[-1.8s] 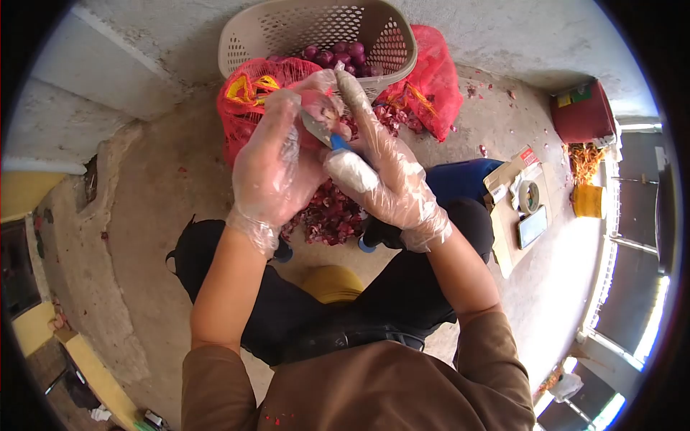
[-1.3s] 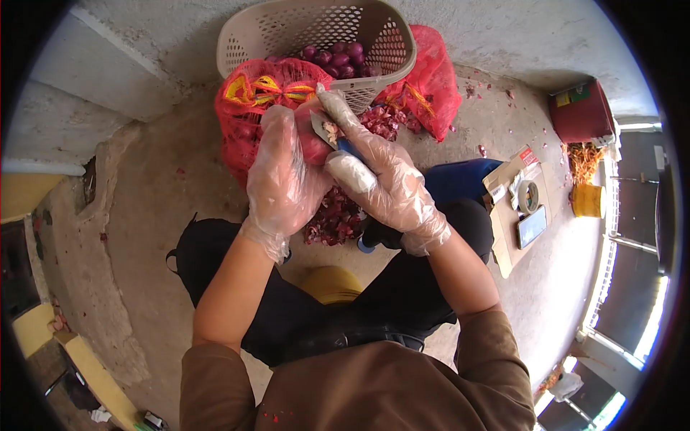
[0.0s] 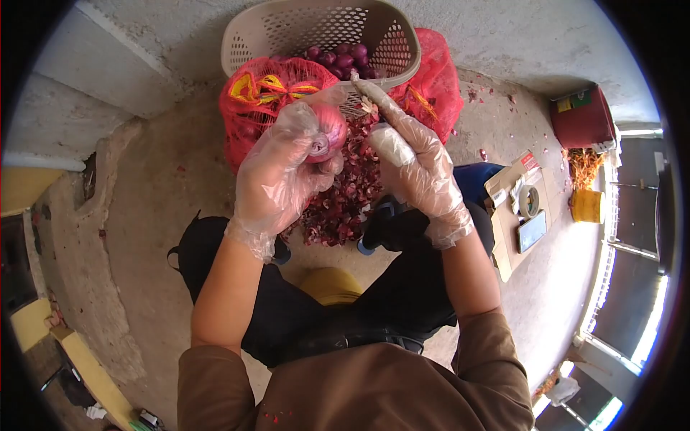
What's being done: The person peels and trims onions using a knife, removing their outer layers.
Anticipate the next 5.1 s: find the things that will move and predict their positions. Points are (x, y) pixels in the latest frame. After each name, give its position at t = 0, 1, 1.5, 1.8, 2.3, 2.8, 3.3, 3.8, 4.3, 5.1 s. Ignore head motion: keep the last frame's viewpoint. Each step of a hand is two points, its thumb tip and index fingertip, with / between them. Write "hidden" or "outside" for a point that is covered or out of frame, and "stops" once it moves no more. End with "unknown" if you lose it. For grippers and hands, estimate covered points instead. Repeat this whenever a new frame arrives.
red onion: (322, 134) (336, 159) (344, 163) (328, 159) (313, 153) (306, 158) (302, 156) (302, 159) (312, 152) (323, 148)
small knife with blue handle: (376, 122) (387, 138) (382, 149) (390, 147) (343, 163) (332, 169) (327, 174) (326, 169) (336, 151) (349, 146)
left hand: (302, 111)/(324, 89) (355, 171)/(355, 142) (360, 168)/(365, 150) (329, 136)/(345, 120) (294, 134)/(320, 108) (279, 133)/(302, 106) (277, 130)/(299, 103) (279, 118)/(288, 122) (284, 112)/(323, 115) (301, 116)/(331, 110)
right hand: (373, 134)/(363, 93) (382, 153)/(399, 99) (380, 163)/(389, 111) (390, 162)/(397, 113) (343, 180)/(349, 118) (332, 189)/(329, 121) (328, 192)/(327, 121) (323, 190)/(318, 119) (333, 176)/(326, 122) (348, 162)/(332, 118)

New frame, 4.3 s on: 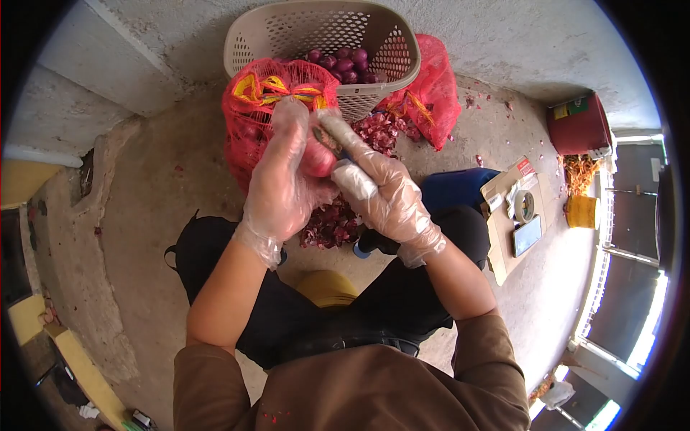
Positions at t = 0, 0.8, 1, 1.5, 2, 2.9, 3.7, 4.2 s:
red onion: (316, 153) (327, 149) (330, 146) (328, 141) (312, 147) (321, 151) stops
small knife with blue handle: (340, 153) (352, 148) (361, 141) (388, 128) (390, 121) (369, 158) (378, 160) (366, 160)
left hand: (291, 114)/(327, 118) (307, 117)/(335, 113) (313, 122)/(337, 107) (304, 126)/(334, 107) (299, 127)/(327, 102) (295, 117)/(329, 115) (292, 115)/(333, 113) (293, 119)/(312, 125)
right hand: (335, 177)/(330, 125) (351, 164)/(336, 121) (363, 160)/(342, 121) (391, 141)/(370, 98) (387, 132)/(379, 91) (365, 179)/(356, 107) (377, 182)/(364, 113) (369, 179)/(347, 125)

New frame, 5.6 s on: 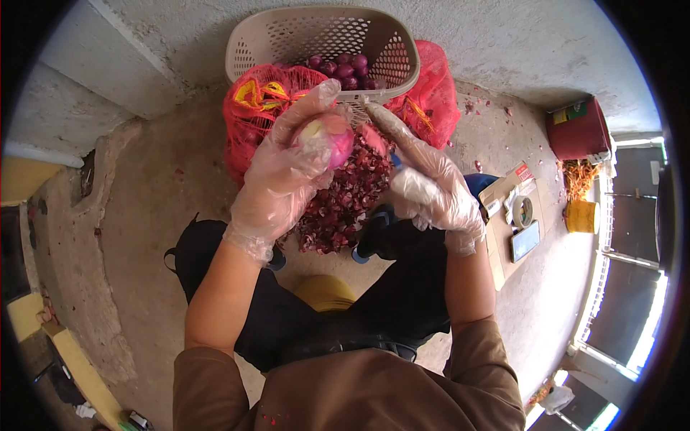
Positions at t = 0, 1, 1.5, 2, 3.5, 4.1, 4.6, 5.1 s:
small knife with blue handle: (392, 157) (402, 146) (379, 162) (392, 156) (384, 143) (379, 166) (393, 146) (373, 163)
left hand: (321, 149)/(324, 92) (334, 155)/(326, 89) (343, 170)/(320, 84) (331, 151)/(320, 84) (298, 124)/(333, 95) (329, 155)/(336, 101) (327, 162)/(340, 101) (332, 161)/(333, 99)
right hand: (395, 181)/(372, 120) (399, 162)/(388, 105) (377, 178)/(358, 119) (391, 180)/(377, 106) (378, 162)/(370, 108) (378, 193)/(362, 120) (381, 170)/(380, 104) (365, 193)/(361, 117)

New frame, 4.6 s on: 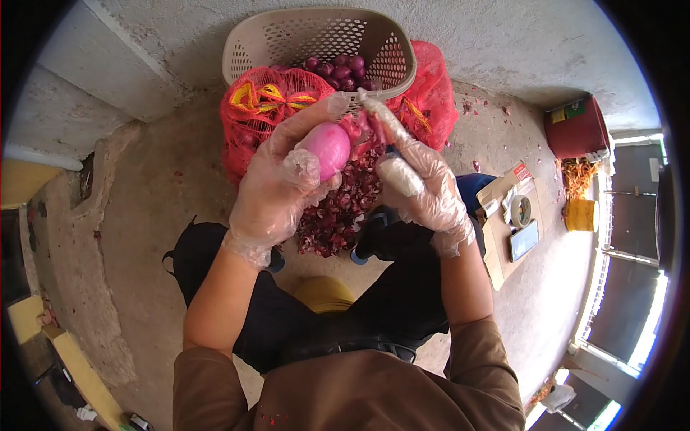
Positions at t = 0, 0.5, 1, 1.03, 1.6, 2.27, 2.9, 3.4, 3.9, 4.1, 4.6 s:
red onion: (323, 150) (322, 147) (307, 144) (305, 143) (313, 149) (316, 144) (332, 162) (326, 152) (330, 153) stops
small knife with blue handle: (388, 147) (368, 164) (395, 140) (393, 143) (360, 169) (387, 154) (382, 175) (376, 173) (390, 159) (382, 163) (375, 156)
left hand: (320, 164)/(335, 103) (326, 163)/(327, 101) (289, 134)/(322, 94) (288, 133)/(320, 92) (287, 141)/(328, 100) (321, 149)/(328, 98) (350, 185)/(339, 131) (342, 172)/(334, 114) (351, 170)/(345, 117) stops
right hand: (376, 171)/(375, 105) (360, 194)/(356, 118) (385, 173)/(391, 104) (383, 178)/(389, 104) (351, 187)/(335, 154) (378, 170)/(375, 116) (379, 184)/(360, 126) (372, 190)/(359, 122) (406, 176)/(372, 130) (399, 168)/(357, 132) (378, 172)/(354, 156)

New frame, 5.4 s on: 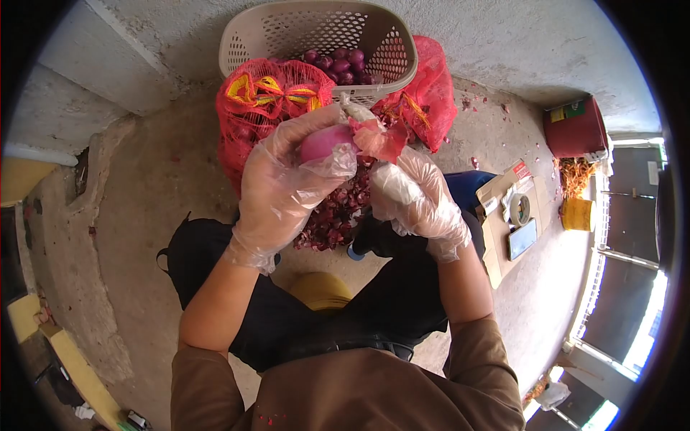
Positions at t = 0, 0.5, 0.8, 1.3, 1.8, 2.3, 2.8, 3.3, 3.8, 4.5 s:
red onion: (328, 148) (326, 146) (319, 144) (316, 133) (319, 144) (323, 140) (328, 142) (297, 154) (304, 143) (310, 144)
small knife with blue handle: (375, 157) (401, 130) (402, 132) (362, 160) (356, 156) (366, 165) (374, 146) (370, 157) (365, 171) (354, 173)
left hand: (350, 165)/(342, 109) (339, 158)/(333, 99) (305, 137)/(326, 99) (298, 136)/(315, 91) (338, 169)/(319, 90) (329, 155)/(329, 85) (341, 160)/(321, 86) (348, 155)/(314, 116) (348, 144)/(310, 111) (272, 116)/(319, 100)
right hand: (379, 173)/(349, 141) (408, 154)/(383, 132) (412, 149)/(385, 121) (358, 177)/(350, 123) (351, 179)/(338, 134) (357, 188)/(350, 138) (369, 165)/(358, 126) (371, 174)/(390, 103) (374, 194)/(378, 122) (354, 198)/(354, 114)

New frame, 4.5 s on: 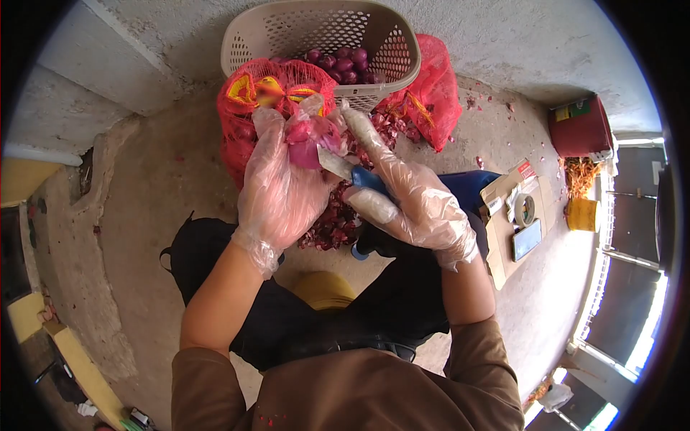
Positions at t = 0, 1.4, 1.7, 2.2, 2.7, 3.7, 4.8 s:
red onion: (309, 144) (317, 145) (314, 141) (327, 149) (315, 147) (327, 162) (324, 159)
small knife with blue handle: (354, 173) (361, 158) (373, 164) (370, 153) (376, 164) (367, 180) (382, 151)
left hand: (270, 117)/(318, 100) (279, 134)/(307, 81) (272, 135)/(306, 82) (297, 147)/(315, 85) (353, 166)/(323, 88) (363, 190)/(338, 96) (362, 187)/(344, 99)
right hand: (353, 199)/(353, 113) (367, 184)/(350, 112) (374, 180)/(359, 103) (373, 175)/(355, 110) (377, 184)/(363, 110) (367, 208)/(357, 116) (386, 175)/(369, 116)

